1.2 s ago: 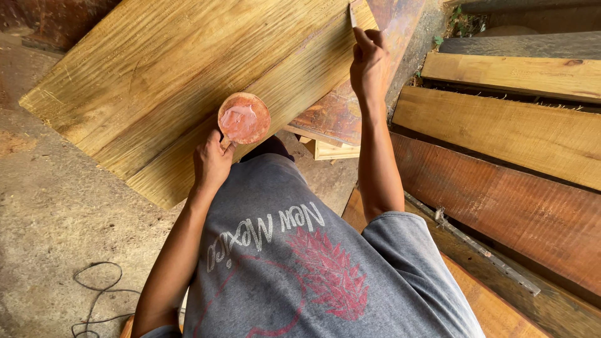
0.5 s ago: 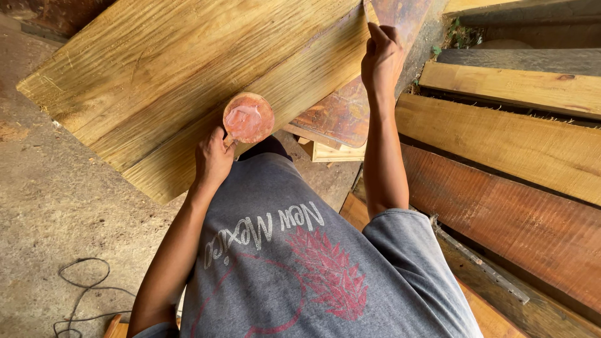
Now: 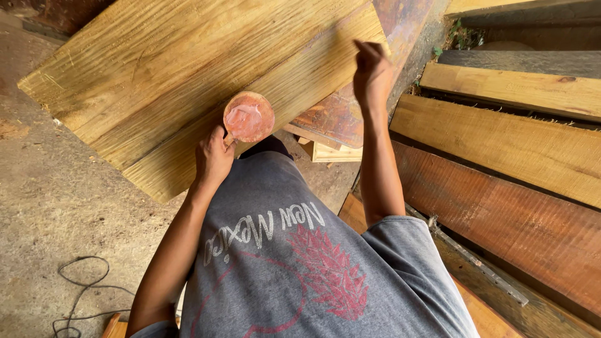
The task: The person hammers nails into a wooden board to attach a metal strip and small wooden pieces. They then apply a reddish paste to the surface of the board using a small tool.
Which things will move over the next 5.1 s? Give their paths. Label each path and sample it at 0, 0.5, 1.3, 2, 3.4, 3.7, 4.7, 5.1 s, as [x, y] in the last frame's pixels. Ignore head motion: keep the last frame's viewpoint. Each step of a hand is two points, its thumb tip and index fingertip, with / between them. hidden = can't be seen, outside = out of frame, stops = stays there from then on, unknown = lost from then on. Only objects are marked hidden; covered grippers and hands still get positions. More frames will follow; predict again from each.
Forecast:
large wooden plank panel: [199, 80] [199, 80] [199, 80] [225, 73] [61, 93] [75, 43] [197, 140] [248, 127]
round wooden paddle with reddish paste: [249, 117] [249, 118] [244, 118] [132, 143] outside outside outside outside
thin applicator stick: [364, 47] [373, 21] [368, 40] [347, 36] outside outside [445, 199] [407, 188]
left hand: [235, 140]/[225, 138] [236, 141]/[225, 140] [233, 141]/[222, 140] [157, 166]/[145, 167] outside outside outside outside
right hand: [365, 50]/[355, 40] [372, 44]/[364, 31] [365, 44]/[362, 33] [345, 60]/[343, 48] outside outside [445, 189]/[431, 187] [406, 175]/[393, 183]

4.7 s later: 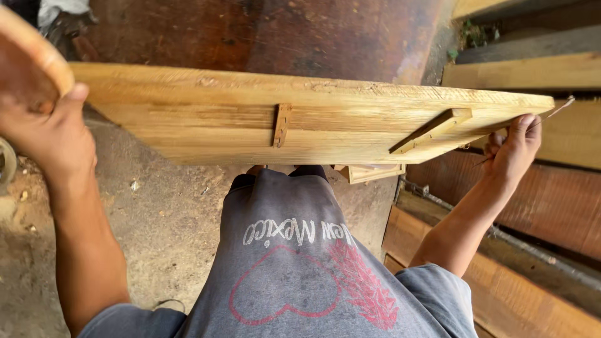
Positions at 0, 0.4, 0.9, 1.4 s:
large wooden plank panel: [305, 120] [323, 123] [315, 122] [310, 116]
round wooden paddle with reddish paste: [28, 64] outside [218, 0] [278, 127]
thin applicator stick: [535, 122] [485, 144] [466, 132] [456, 126]
left hand: [83, 93]/[47, 77] [197, 19]/[188, 2] [220, 32]/[215, 21] [291, 152]/[279, 150]
right hand: [531, 112]/[514, 119] [478, 132]/[467, 145] [454, 128]/[451, 134] [444, 124]/[443, 130]

